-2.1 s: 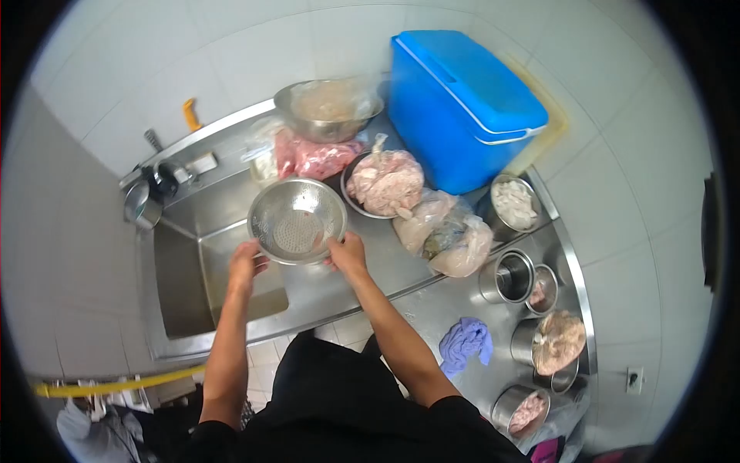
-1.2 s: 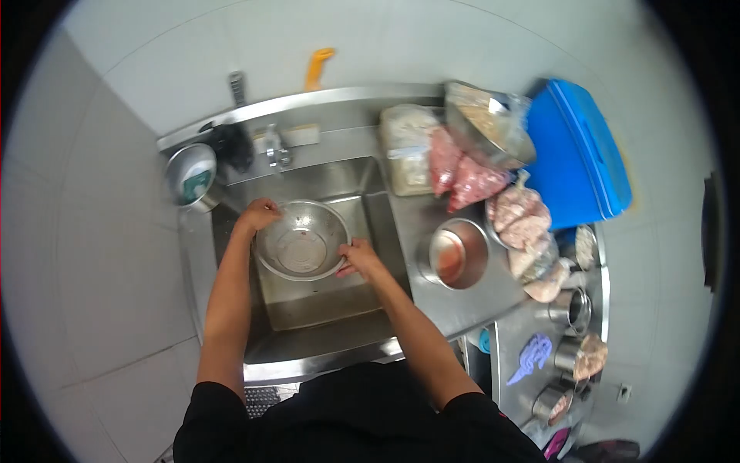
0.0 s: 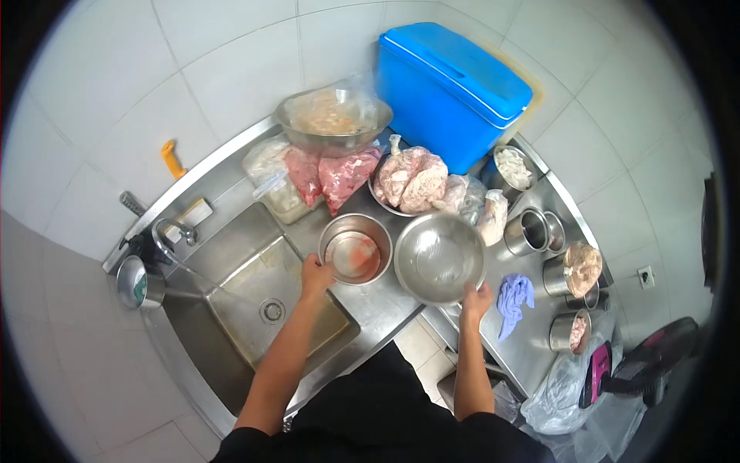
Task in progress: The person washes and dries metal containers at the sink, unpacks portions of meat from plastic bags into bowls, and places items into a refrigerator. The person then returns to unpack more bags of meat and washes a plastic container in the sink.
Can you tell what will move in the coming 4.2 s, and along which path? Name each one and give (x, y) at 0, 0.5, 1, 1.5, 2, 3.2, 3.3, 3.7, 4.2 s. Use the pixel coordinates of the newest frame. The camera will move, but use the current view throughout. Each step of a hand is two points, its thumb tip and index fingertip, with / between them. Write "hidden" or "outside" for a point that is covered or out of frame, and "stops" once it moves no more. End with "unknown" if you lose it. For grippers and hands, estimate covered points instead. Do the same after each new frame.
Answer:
wide shallow steel bowl: (439, 257) (398, 255) stops
cylindrical steel pot: (355, 249) (206, 279) (224, 274) (222, 279) (238, 283) (196, 310) (188, 299) (208, 307) (202, 301)
green scouring sponge: (140, 288) (140, 288) (140, 288) (140, 288) (140, 288) (181, 279) (183, 280) (191, 282) (177, 277)
left hand: (332, 261)/(328, 259) (205, 297)/(203, 294) (227, 299)/(228, 294) (205, 282)/(205, 271) (213, 280)/(215, 276) (170, 306)/(188, 308) (158, 313)/(168, 304) (178, 298)/(186, 294) (184, 324)/(190, 312)
right hand: (471, 279)/(470, 279) (431, 267)/(447, 253) (234, 264)/(240, 244) (241, 272)/(243, 260) (219, 304)/(212, 296) (176, 277)/(176, 264) (180, 255)/(180, 266) (178, 278)/(182, 267) (183, 281)/(173, 270)

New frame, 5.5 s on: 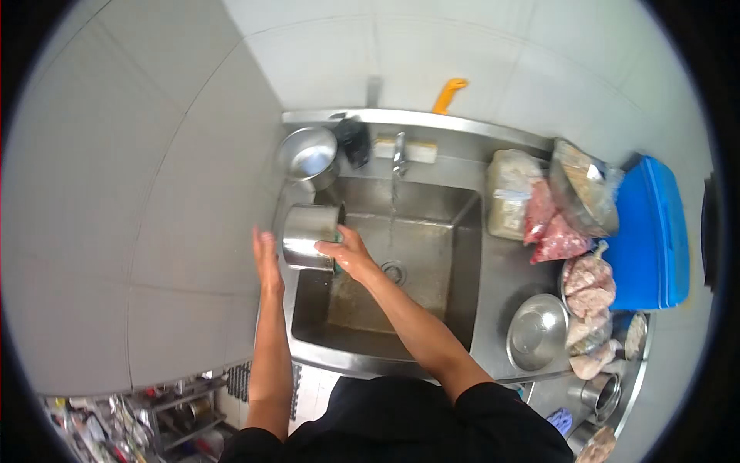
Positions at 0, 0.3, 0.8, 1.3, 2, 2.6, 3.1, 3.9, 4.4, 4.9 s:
cylindrical steel pot: (312, 237) (315, 277) (298, 262) (296, 264) (292, 267) (292, 275) (291, 271) (384, 231) (381, 236) (390, 231)
green scouring sponge: (338, 240) (289, 297) (283, 274) hidden hidden hidden hidden hidden (325, 164) (315, 157)
left hand: (260, 230)/(261, 228) (287, 271)/(279, 256) (288, 256)/(272, 238) (291, 256)/(287, 240) (284, 268)/(279, 243) (286, 274)/(275, 248) (287, 272)/(283, 243) (354, 230)/(357, 208) (364, 237)/(374, 241) (383, 234)/(394, 235)
right hand: (319, 242)/(320, 228) (284, 304)/(282, 281) (277, 286)/(279, 258) (280, 311)/(275, 296) (293, 303)/(281, 283) (299, 285)/(285, 275) (307, 267)/(294, 257) (378, 234)/(380, 231) (345, 173)/(345, 159) (387, 180)/(381, 183)

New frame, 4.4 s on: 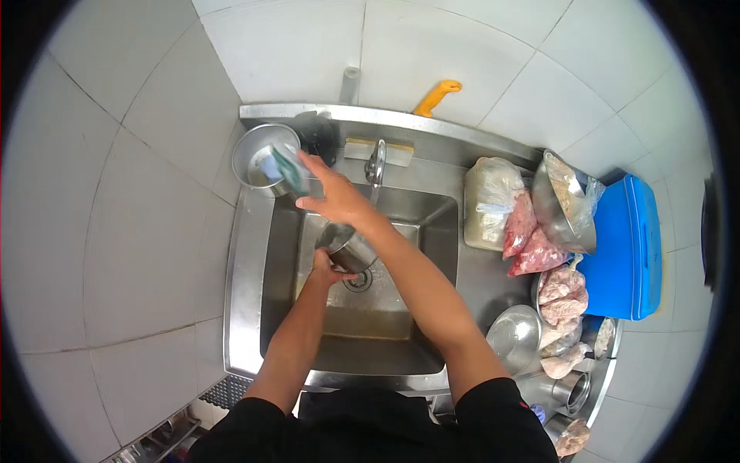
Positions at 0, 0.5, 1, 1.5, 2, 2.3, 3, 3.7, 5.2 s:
cylindrical steel pot: (350, 247) (360, 241) (384, 256) (376, 253) (374, 231) (384, 243) (371, 258) (364, 275) (354, 306)
green scouring sponge: (289, 170) (273, 162) stops
purple cloth: (538, 413) (538, 413) (538, 413) (538, 413) (538, 413) (538, 413) (538, 413) (538, 413) (543, 438)
left hand: (332, 249)/(342, 251) (353, 245)/(364, 244) (368, 230)/(367, 225) (365, 217)/(365, 208) (347, 212)/(354, 212) (361, 211)/(363, 209) (379, 222)/(380, 207) (353, 238)/(348, 244) (339, 314)/(349, 308)
right hand: (315, 187)/(315, 170) (364, 195)/(356, 198) (414, 236)/(406, 217) (408, 241)/(407, 217) (368, 262)/(366, 248) (352, 199)/(349, 205) (349, 207)/(354, 202) (376, 218)/(377, 235) (526, 424)/(540, 424)

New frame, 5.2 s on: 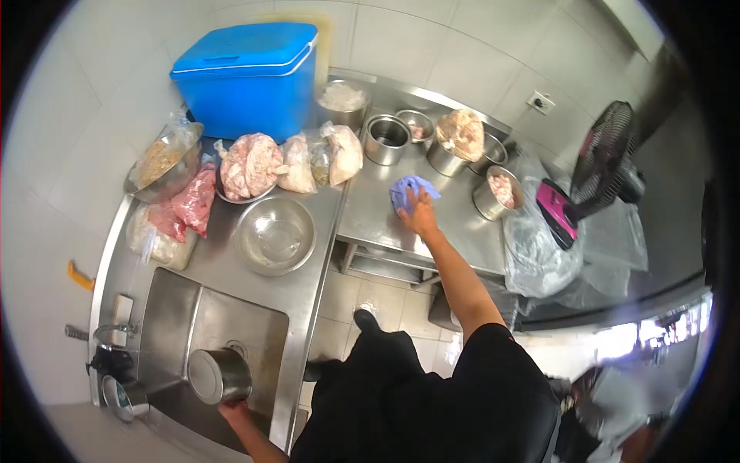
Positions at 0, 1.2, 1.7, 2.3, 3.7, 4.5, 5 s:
cylindrical steel pot: (220, 376) (199, 334) (206, 330) (214, 351) (285, 258) (272, 235) (275, 237)
purple cloth: (412, 192) (220, 298) (195, 316) (267, 353) (318, 291) (416, 197) (416, 197)
left hand: (222, 390)/(223, 380) (186, 383)/(182, 361) (194, 341)/(190, 334) (224, 383)/(188, 359) (288, 279)/(258, 281) (244, 243)/(235, 253) (260, 165)/(249, 164)
right hand: (399, 209)/(407, 189) (208, 273)/(193, 279) (175, 313)/(161, 304) (219, 354)/(210, 348) (320, 281)/(303, 282) (282, 168)/(284, 155) (245, 165)/(249, 167)

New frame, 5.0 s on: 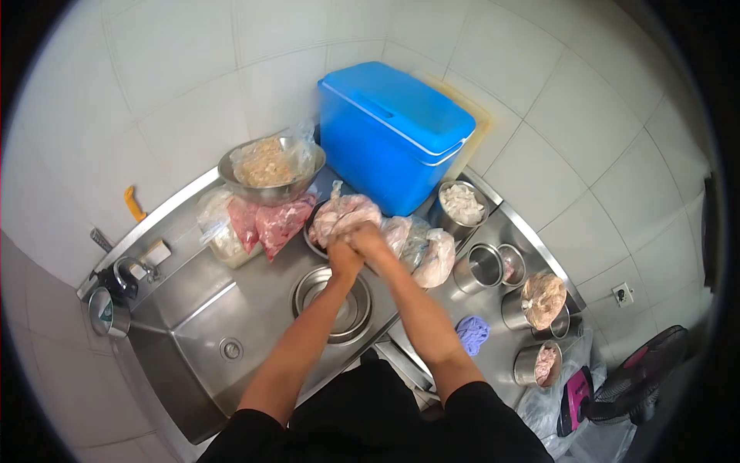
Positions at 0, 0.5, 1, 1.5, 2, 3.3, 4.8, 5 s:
clear bag of pale meat: (358, 225) (355, 226) (354, 228) (358, 226) (363, 222) (333, 281) hidden hidden
knotted clear bag of pale meat: (332, 214) (332, 214) (332, 214) (332, 214) (332, 214) (332, 214) (352, 224) (363, 218)
left hand: (360, 239)/(351, 230) (345, 223)/(337, 220) (359, 241)/(352, 230) (366, 213)/(350, 205) (349, 198)/(335, 197) (308, 247)/(323, 241) (346, 189)/(346, 196) (356, 183)/(352, 185)
right hand: (346, 229)/(348, 232) (359, 240)/(356, 223) (371, 242)/(362, 226) (385, 201)/(390, 187) (404, 193)/(403, 190) (339, 249)/(329, 251) (451, 401)/(452, 395) (446, 309)/(443, 303)

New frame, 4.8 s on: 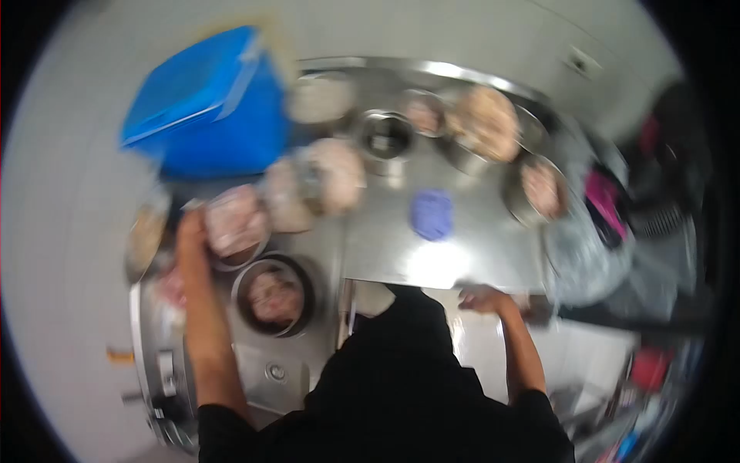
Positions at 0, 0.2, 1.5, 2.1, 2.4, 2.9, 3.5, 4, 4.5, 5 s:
knotted clear bag of pale meat: (234, 220) (221, 216) (172, 295) (190, 287) (197, 286) (219, 301) (225, 316) (244, 307) (253, 296) (226, 299)
left hand: (199, 202)/(206, 206) (190, 199)/(190, 203) (151, 277)/(146, 273) (155, 275)/(143, 274) (144, 300)/(164, 266) (204, 301)/(191, 282) (222, 296)/(219, 291) (234, 307)/(230, 298) (274, 311)/(260, 293) (202, 282)/(209, 276)
right hand: (459, 304)/(459, 293) (334, 252)/(330, 246) (168, 263)/(169, 240) (221, 264)/(201, 245) (208, 220)/(194, 240) (177, 245)/(183, 255) (176, 295)/(185, 296) (230, 287)/(224, 281) (286, 303)/(277, 290) (241, 295)/(229, 276)

